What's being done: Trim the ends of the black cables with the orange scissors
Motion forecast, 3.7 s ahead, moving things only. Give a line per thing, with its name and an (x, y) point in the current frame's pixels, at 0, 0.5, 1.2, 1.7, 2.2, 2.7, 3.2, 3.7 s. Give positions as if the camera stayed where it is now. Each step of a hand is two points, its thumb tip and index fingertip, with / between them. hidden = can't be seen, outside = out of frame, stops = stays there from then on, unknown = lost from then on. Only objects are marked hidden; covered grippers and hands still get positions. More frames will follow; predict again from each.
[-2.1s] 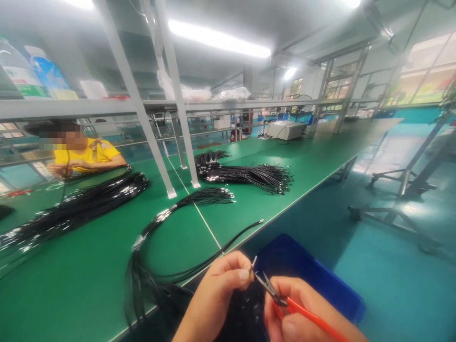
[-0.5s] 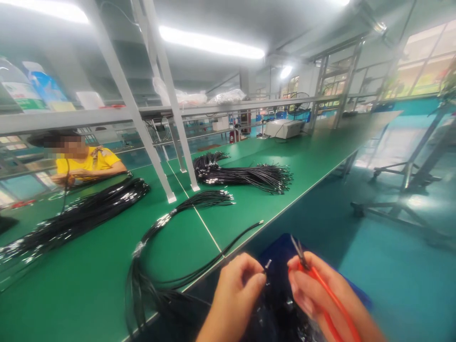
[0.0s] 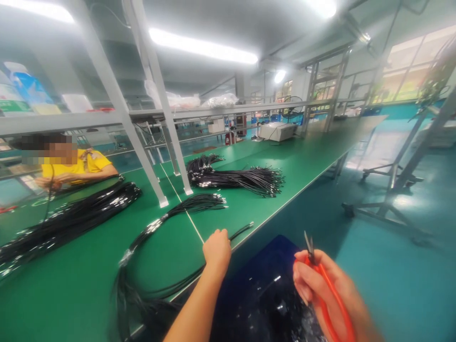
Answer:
orange-handled scissors: (319, 274) (304, 274) (300, 284) (287, 286) (286, 284) (282, 281) stops
black cable: (221, 247) (269, 252) (273, 291) (263, 290) (262, 282) (258, 279) stops
left hand: (231, 236)/(228, 232) (265, 255)/(267, 260) (274, 296)/(269, 310) (265, 281)/(263, 292) (251, 269)/(251, 271) (251, 275)/(255, 265) (254, 264)/(255, 270) (241, 271)/(254, 268)
right hand: (290, 259)/(296, 256) (278, 261)/(289, 257) (281, 274)/(286, 270) (271, 283)/(272, 277) (270, 274)/(272, 270) (267, 271)/(270, 269) (262, 273)/(266, 270) (263, 270)/(267, 268)

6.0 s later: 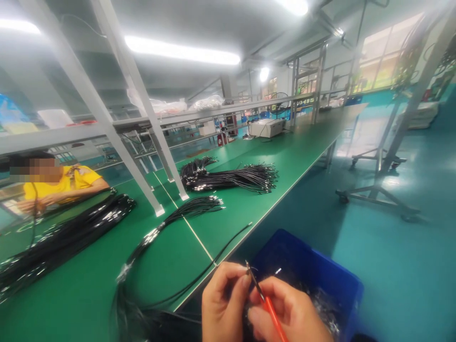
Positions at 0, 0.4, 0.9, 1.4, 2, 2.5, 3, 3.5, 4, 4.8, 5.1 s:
orange-handled scissors: hidden hidden (271, 301) (287, 289) (284, 285) (276, 301) (276, 303) (283, 312) (306, 269) (305, 263) (301, 274)
black cable: (249, 275) (247, 271) (249, 275) (255, 273) (260, 278) (251, 274) (247, 279) (247, 278) hidden hidden hidden
black cable: (213, 262) (213, 262) (213, 262) (213, 262) (213, 262) (213, 262) (213, 262) (213, 262) (213, 262) (275, 268) (274, 284)
left hand: (249, 272)/(249, 276) (246, 270)/(248, 274) (249, 273)/(253, 279) (252, 274)/(254, 279) (258, 281)/(260, 291) (253, 278)/(252, 286) (246, 283)/(244, 289) (248, 283)/(245, 288) (258, 270)/(261, 275) (268, 261)/(265, 270) (278, 289)/(269, 298)

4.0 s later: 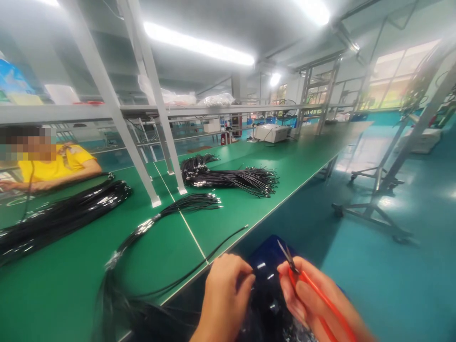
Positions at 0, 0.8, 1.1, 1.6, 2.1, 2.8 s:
orange-handled scissors: (299, 277) (297, 272) (293, 282) (281, 290) (275, 287) (273, 281)
black cable: (206, 259) (267, 273) (266, 289) (258, 288) (251, 289) (249, 279)
left hand: (249, 273)/(251, 279) (260, 265)/(256, 274) (268, 294)/(258, 302) (263, 290)/(256, 290) (253, 277)/(252, 284) (240, 279)/(245, 274)
right hand: (293, 277)/(282, 271) (277, 263)/(286, 255) (269, 273)/(280, 263) (263, 282)/(267, 273) (259, 281)/(260, 276) (257, 274)/(258, 272)

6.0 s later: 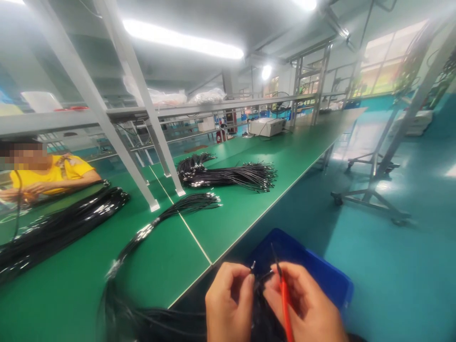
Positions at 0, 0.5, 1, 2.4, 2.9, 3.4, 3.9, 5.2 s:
orange-handled scissors: hidden (279, 275) (281, 271) (300, 275) (345, 291) (339, 275) (334, 263) (286, 250)
plastic-wrapped bundle of black cables: (113, 270) (113, 270) (113, 270) (113, 270) (113, 270) (113, 270) (125, 277) (278, 236)
black cable: (252, 272) (258, 280) (258, 276) (261, 282) (257, 268) hidden hidden hidden
left hand: (250, 272)/(253, 279) (253, 279)/(260, 287) (255, 280)/(262, 288) (250, 283)/(256, 294) (248, 268)/(256, 275) (186, 266)/(191, 260) (134, 246)/(136, 246) unknown

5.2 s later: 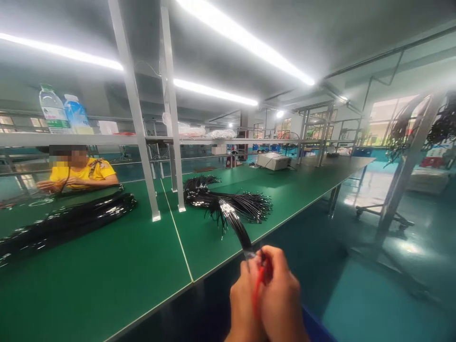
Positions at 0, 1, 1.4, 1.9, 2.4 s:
orange-handled scissors: (260, 277) (268, 261) (254, 263) (250, 264) (277, 258)
plastic-wrapped bundle of black cables: (249, 256) (242, 257) (243, 268) (236, 271) (209, 276)
right hand: (250, 257)/(258, 253) (245, 256)/(258, 254) (243, 259)/(247, 254) (246, 242)/(238, 250) (258, 237)/(261, 240)

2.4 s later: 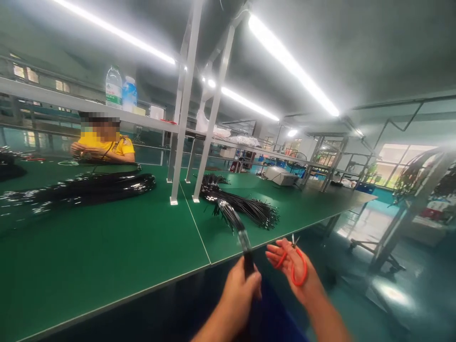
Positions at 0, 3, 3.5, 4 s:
orange-handled scissors: (292, 257) hidden (169, 182) (171, 187)
plastic-wrapped bundle of black cables: (247, 255) hidden (131, 185) (138, 194)
left hand: (265, 272)/(259, 273) (125, 157)/(130, 159) (120, 213)/(117, 217) (121, 199)/(122, 201)

